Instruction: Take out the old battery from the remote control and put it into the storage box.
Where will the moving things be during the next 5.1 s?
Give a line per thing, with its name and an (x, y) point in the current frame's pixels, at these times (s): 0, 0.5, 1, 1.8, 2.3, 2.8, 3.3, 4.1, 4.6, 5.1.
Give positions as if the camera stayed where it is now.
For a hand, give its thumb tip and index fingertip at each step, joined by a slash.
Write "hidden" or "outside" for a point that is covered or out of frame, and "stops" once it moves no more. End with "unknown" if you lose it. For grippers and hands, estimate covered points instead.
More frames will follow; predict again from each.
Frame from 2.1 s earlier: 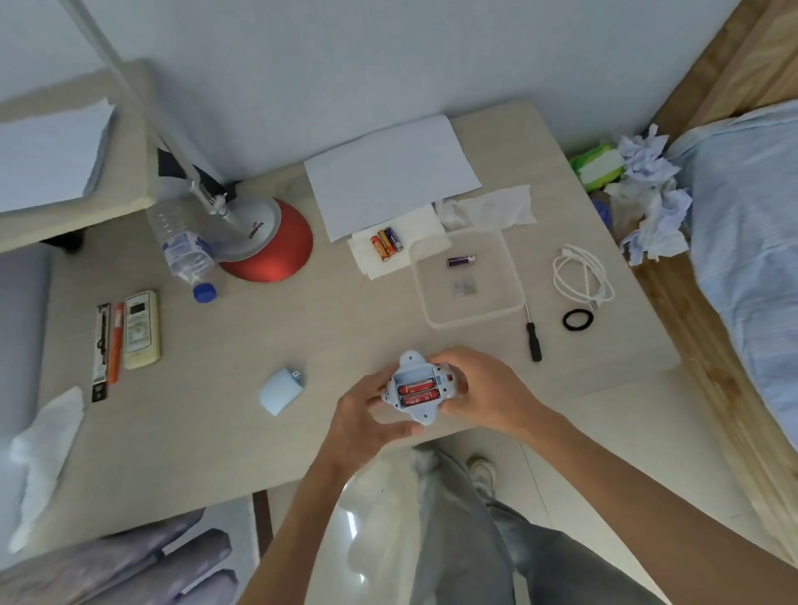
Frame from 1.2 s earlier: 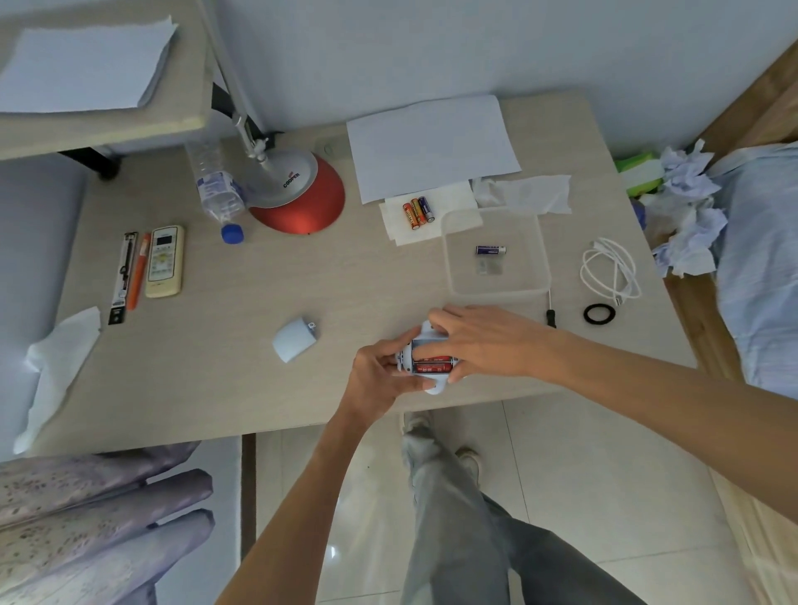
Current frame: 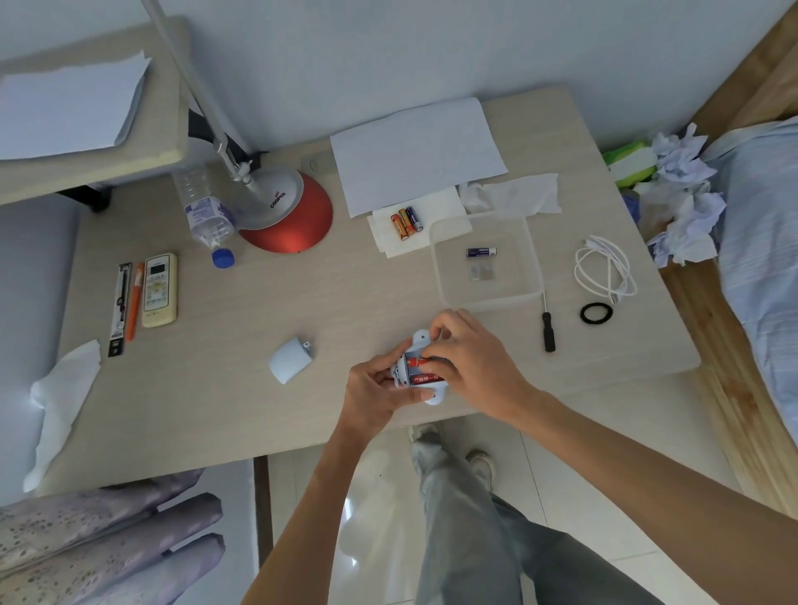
red battery: (419, 363) (477, 267) (471, 279) (478, 277) stops
red battery: (426, 379) (428, 377) (429, 378) (429, 379) (434, 378) (432, 378) (431, 378) (433, 371) (450, 298) (489, 284)
left hand: (426, 391)/(409, 347) (428, 396)/(408, 348) (427, 397)/(407, 349) (428, 396)/(409, 346) (415, 394)/(436, 356) (418, 391)/(451, 367) (422, 392)/(447, 363) (446, 372)/(439, 351) (457, 300)/(461, 288) (489, 292)/(498, 288)
right hand: (424, 361)/(430, 357) (482, 272)/(485, 272) (475, 279)/(493, 281) (446, 385)/(438, 344) (443, 381)/(433, 354) (446, 379)/(437, 362) (441, 377)/(435, 361) (438, 377)/(429, 353) (455, 380)/(451, 365) (455, 380)/(457, 367)

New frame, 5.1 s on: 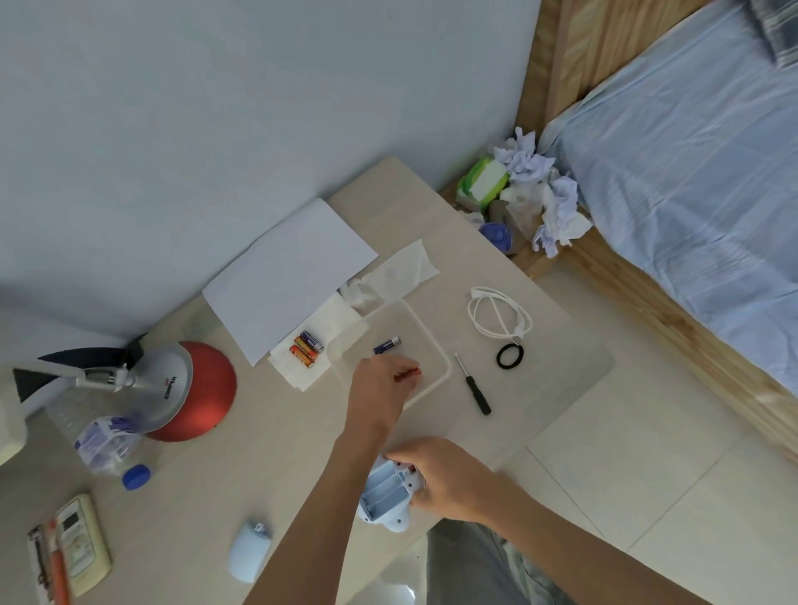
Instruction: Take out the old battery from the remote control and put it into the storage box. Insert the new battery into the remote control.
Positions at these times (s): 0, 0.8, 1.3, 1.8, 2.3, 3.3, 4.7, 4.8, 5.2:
red battery: (407, 374) (413, 391) stops
orange battery: (301, 357) (301, 357) (301, 357) (298, 353) (290, 404) hidden (381, 476) (382, 476) (380, 483)
left hand: (412, 379)/(418, 371) (352, 447)/(338, 427) (320, 438)/(295, 420) (322, 357)/(298, 348) (301, 421)/(295, 389) (369, 480)/(374, 470) (389, 471)/(380, 456) (389, 471)/(380, 456) (359, 452)/(348, 439)
right hand: (419, 484)/(413, 475) (406, 488)/(385, 463) (405, 495)/(390, 477) (408, 496)/(384, 463) (412, 492)/(387, 467) (411, 494)/(387, 466) (408, 493)/(378, 457) (408, 492)/(378, 461) (410, 492)/(385, 466)

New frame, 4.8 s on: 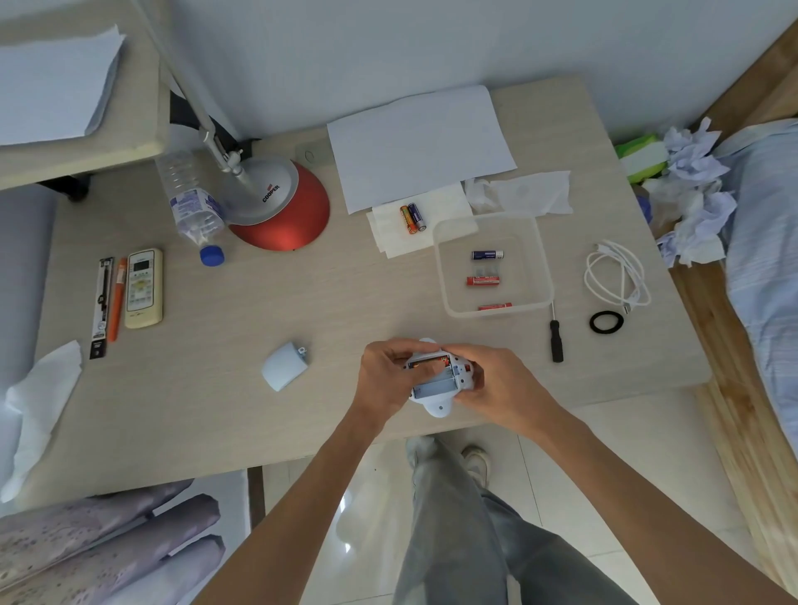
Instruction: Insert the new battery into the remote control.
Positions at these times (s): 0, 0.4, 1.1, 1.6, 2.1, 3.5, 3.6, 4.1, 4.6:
orange battery: (408, 220) (408, 220) (407, 220) (396, 309) (421, 372) (429, 378) stops
left hand: (436, 366)/(432, 349) (423, 332)/(415, 317) (419, 234)/(407, 212) (396, 333)/(405, 293) (409, 382)/(419, 367) (428, 386)/(430, 369) (431, 385)/(427, 365) (401, 243)/(387, 228) (408, 213)/(399, 229)

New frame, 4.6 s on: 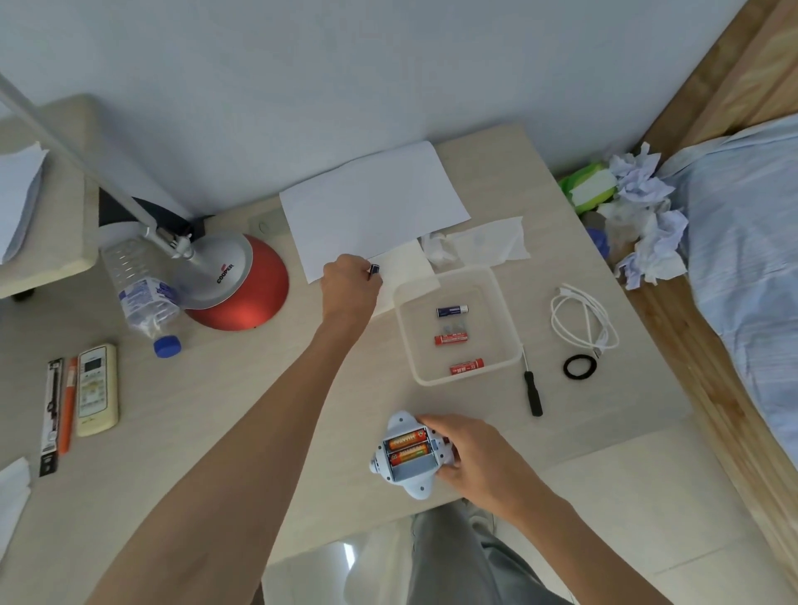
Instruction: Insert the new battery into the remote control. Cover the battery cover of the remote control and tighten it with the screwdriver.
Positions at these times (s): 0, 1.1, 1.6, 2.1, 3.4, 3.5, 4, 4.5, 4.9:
dark blue battery: (373, 269) (406, 466) (412, 461) (414, 463) hidden hidden hidden (416, 470) (415, 469)
left hand: (368, 276)/(361, 293) (414, 475)/(404, 459) (439, 465)/(430, 444) (439, 461)/(425, 456) (430, 461)/(407, 421) (429, 461)/(408, 422) (429, 462)/(409, 426) (295, 433)/(256, 390) (280, 474)/(265, 447)
right hand: (424, 461)/(415, 416) (423, 461)/(410, 424) (420, 457)/(410, 428) stops

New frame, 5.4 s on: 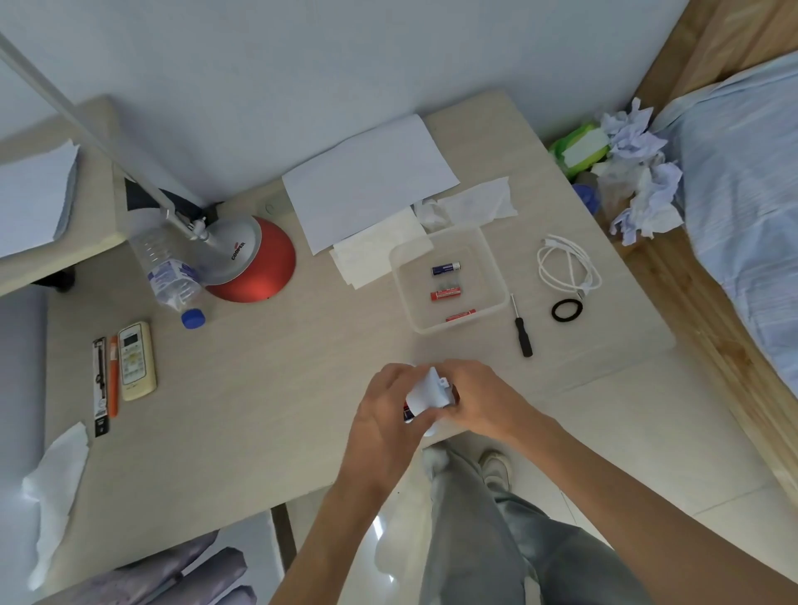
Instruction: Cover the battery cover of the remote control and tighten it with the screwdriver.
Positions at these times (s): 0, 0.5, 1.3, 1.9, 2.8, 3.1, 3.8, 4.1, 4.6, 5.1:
pale blue animal-shaped remote control: (430, 400) (425, 398) (414, 395) (414, 397) (418, 398) (415, 398) (424, 394) stops
pale blue battery cover: (426, 392) (420, 396) (406, 398) (403, 401) (395, 395) (393, 400) (399, 408) stops
black-handled screwdriver: (521, 329) (521, 329) (521, 329) (521, 329) (524, 325) (529, 347) (461, 387) (462, 389) (463, 384) (456, 384)
left hand: (438, 410)/(427, 372) (429, 414)/(416, 375) (416, 411)/(405, 371) (426, 412)/(409, 374) (423, 419)/(408, 376) (421, 418)/(408, 378) (427, 409)/(412, 368) stops
right hand: (427, 408)/(419, 381) (434, 404)/(416, 380) (417, 417)/(407, 386) (422, 395)/(421, 391) (523, 333)/(544, 334) (534, 348)/(540, 359) (466, 385)/(465, 394) (466, 388)/(467, 400) (465, 382)/(475, 389) (469, 387)/(468, 388)

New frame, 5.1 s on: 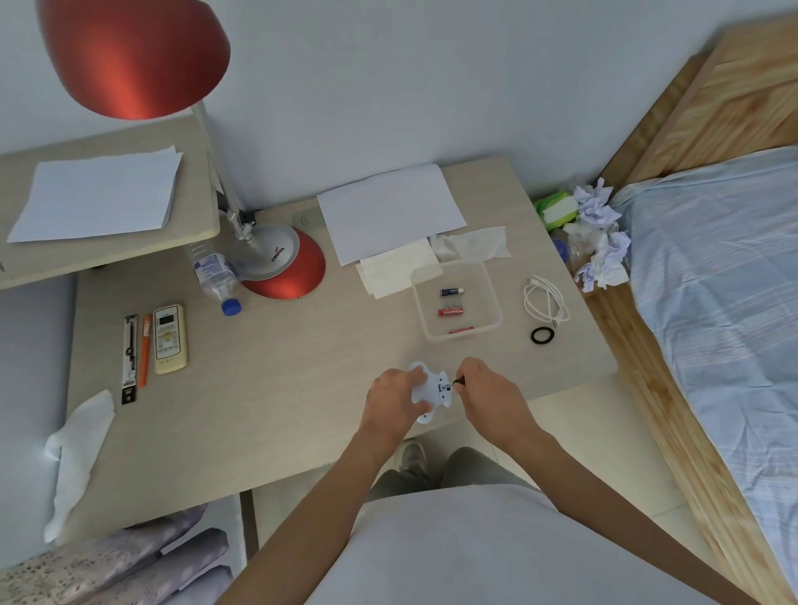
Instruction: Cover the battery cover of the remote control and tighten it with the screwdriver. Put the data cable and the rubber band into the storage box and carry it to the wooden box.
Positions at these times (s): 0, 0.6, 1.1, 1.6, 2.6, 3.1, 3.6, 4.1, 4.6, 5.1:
black-handled screwdriver: (459, 382) (461, 380) (461, 375) (464, 376) (464, 376) (461, 378) (506, 367) (510, 357) (510, 364) (510, 364)
left hand: (431, 399)/(419, 367) (433, 400)/(421, 367) (434, 401)/(422, 367) (434, 398)/(421, 364) (434, 400)/(422, 367) (433, 400)/(420, 366) (425, 406)/(412, 377) (423, 407)/(408, 374) (420, 400)/(404, 367) (532, 294)/(537, 262)
right hand: (467, 386)/(467, 386) (463, 383)/(462, 381) (463, 376)/(464, 376) (461, 375)/(466, 380) (453, 374)/(468, 373) (465, 380)/(463, 379) (499, 368)/(502, 368) (510, 359)/(513, 372) (554, 370)/(562, 368) (543, 354)/(552, 355)

